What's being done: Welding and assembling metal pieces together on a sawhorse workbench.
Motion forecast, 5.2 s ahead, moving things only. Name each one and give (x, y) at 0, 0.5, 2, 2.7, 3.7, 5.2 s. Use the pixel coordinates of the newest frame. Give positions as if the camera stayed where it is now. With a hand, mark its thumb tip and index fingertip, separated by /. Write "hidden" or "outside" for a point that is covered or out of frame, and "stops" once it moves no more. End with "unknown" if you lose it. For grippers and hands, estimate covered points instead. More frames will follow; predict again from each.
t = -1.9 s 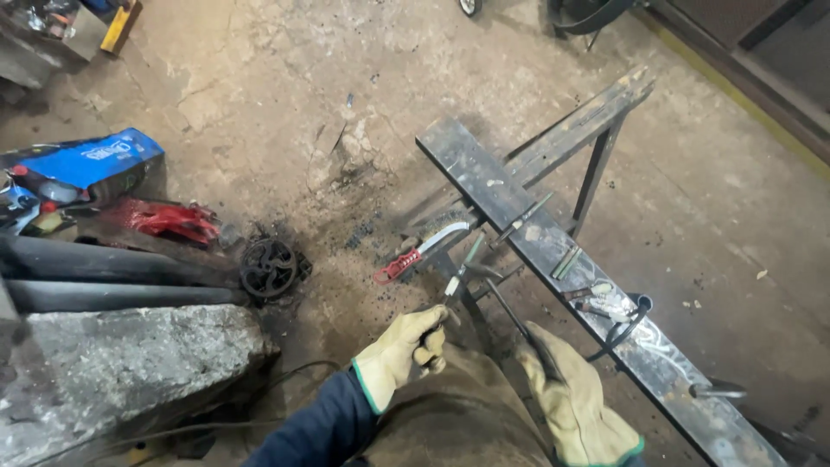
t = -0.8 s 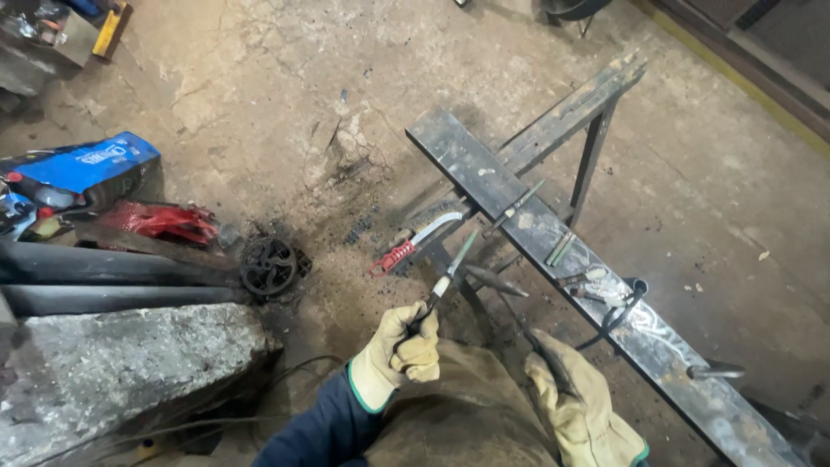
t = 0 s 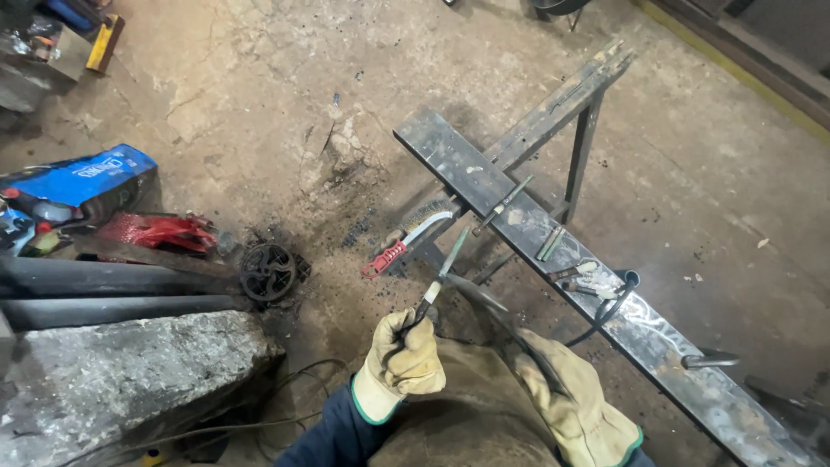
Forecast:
chipping hammer with spring handle: (519, 339) (563, 305) (577, 305) (540, 345) (539, 349) (580, 307)
welded metal rod with white band and green end: (434, 289) (461, 302) (476, 303) (467, 303) (459, 302) (503, 224)
left hand: (403, 316)/(402, 348) (432, 329)/(431, 365) (466, 328)/(486, 354) (442, 325)/(461, 355) (423, 319)/(425, 359) (474, 242)/(464, 250)
right hand: (521, 360)/(524, 331) (541, 345)/(548, 334) (573, 346)/(566, 338) (580, 378)/(563, 368) (565, 374)/(557, 358) (573, 336)/(585, 327)

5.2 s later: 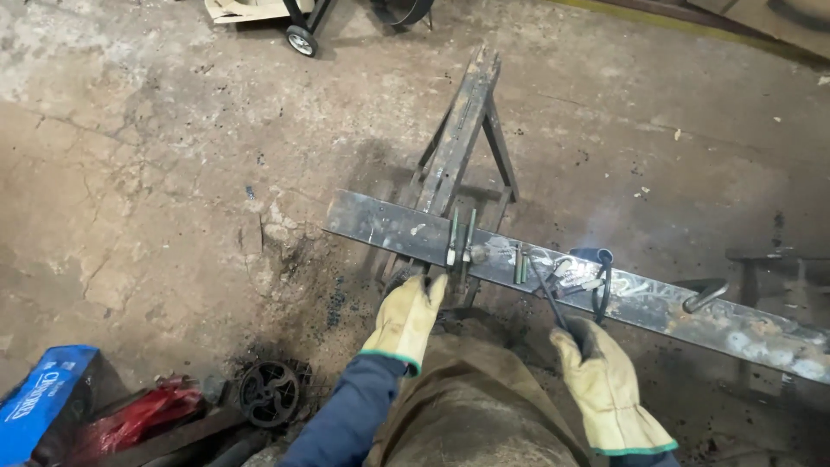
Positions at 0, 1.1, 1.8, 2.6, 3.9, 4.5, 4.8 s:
chipping hammer with spring handle: (551, 302) (387, 237) (376, 234) stops
welded metal rod with white band and green end: (451, 253) (444, 230) stops
short metal rod with white tip: (571, 288) (571, 288) (561, 295) (664, 369) (735, 331) (716, 327) (710, 328)
metal C-clamp: (704, 296) (704, 296) (704, 296) (704, 296) (691, 295) (707, 313) (712, 314)
left hand: (432, 281)/(427, 290) (366, 238)/(361, 231) (431, 283)/(401, 258) (672, 329)/(675, 323) (680, 284)/(676, 278) (698, 298)/(692, 295) (702, 299)/(699, 297)
right hand: (556, 338)/(563, 322) (560, 366)/(581, 358) (555, 302)/(555, 296) (638, 380)/(625, 374) (709, 348)/(712, 360) (703, 340)/(707, 349) (700, 341)/(707, 346)

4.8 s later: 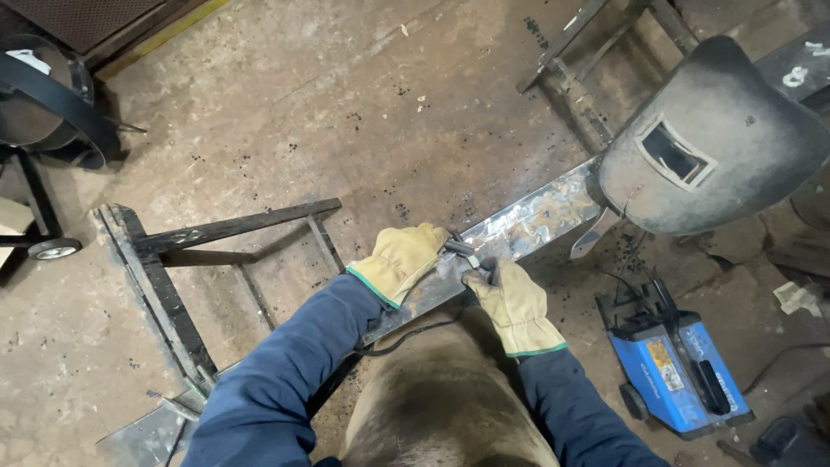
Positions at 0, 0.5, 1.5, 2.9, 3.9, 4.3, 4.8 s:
metal C-clamp: (458, 246) (462, 246) (461, 255) (463, 252) (460, 239) (454, 229) (453, 231)
left hand: (435, 248)/(438, 241) (431, 263)/(442, 238) (439, 240)/(438, 234) (421, 238)/(442, 205) (433, 231)/(434, 227) (430, 241)/(433, 233) (430, 240)/(433, 229)
right hand: (467, 277)/(484, 265) (483, 276)/(489, 257) (488, 283)/(485, 273) (481, 295)/(475, 276) (477, 293)/(480, 270) (481, 290)/(491, 265) (472, 267)/(480, 251)

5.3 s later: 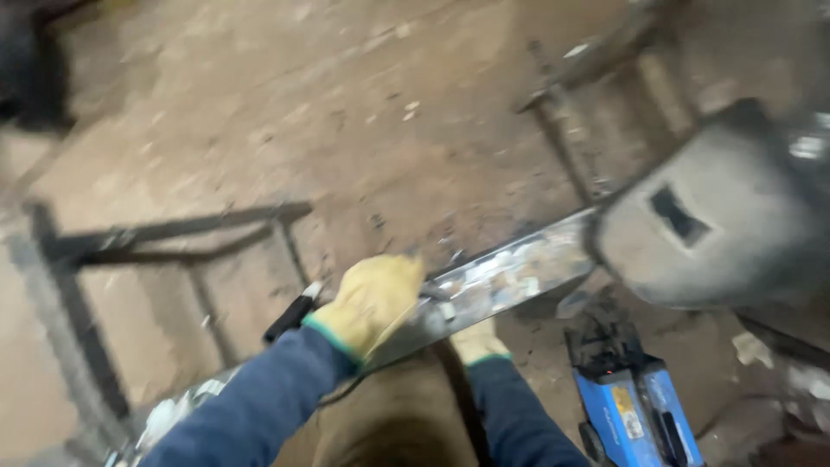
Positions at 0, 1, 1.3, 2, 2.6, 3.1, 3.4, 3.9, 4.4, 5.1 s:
short green metal rod: hidden hidden hidden hidden hidden hidden (211, 379) (211, 379) (211, 379) (225, 428)
metal C-clamp: (433, 291) (443, 281) (443, 279) (442, 278) (445, 279) (445, 268) (429, 264) (421, 243) stops
left hand: (412, 287)/(412, 282) (435, 274)/(431, 267) (433, 270)/(430, 261) (430, 264)/(427, 258) (430, 264)/(433, 252) (422, 261)/(423, 249) (404, 265)/(403, 249) (378, 409)/(358, 388) (220, 425)/(169, 385) (222, 454)/(180, 403)
right hand: (483, 278)/(511, 274) (474, 267)/(489, 261) (470, 273)/(484, 266) (472, 291)/(482, 281) (455, 286)/(464, 277) (457, 297)/(466, 287) (476, 328)/(490, 315) (474, 344)/(476, 341) (389, 424)/(390, 404) (283, 431)/(286, 411)

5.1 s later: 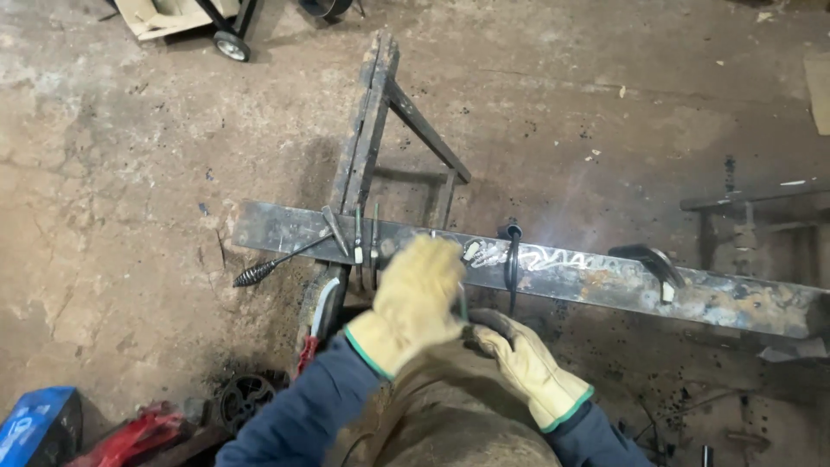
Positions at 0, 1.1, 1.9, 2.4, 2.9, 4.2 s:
short green metal rod: (463, 304) (644, 324) stops
black electrode holder with white tip: (511, 232) (539, 191) (563, 307) (595, 326) (600, 334) (603, 330)
left hand: (457, 321)/(447, 261) (555, 214)/(524, 211) (591, 339)/(592, 335) (602, 345)/(587, 319) (604, 348)/(590, 320) (608, 343)/(594, 317)
right hand: (479, 339)/(474, 327) (649, 347)/(638, 339) (649, 349)/(645, 346) (655, 347)/(648, 343) (652, 349)/(641, 347) (649, 345)/(643, 345)

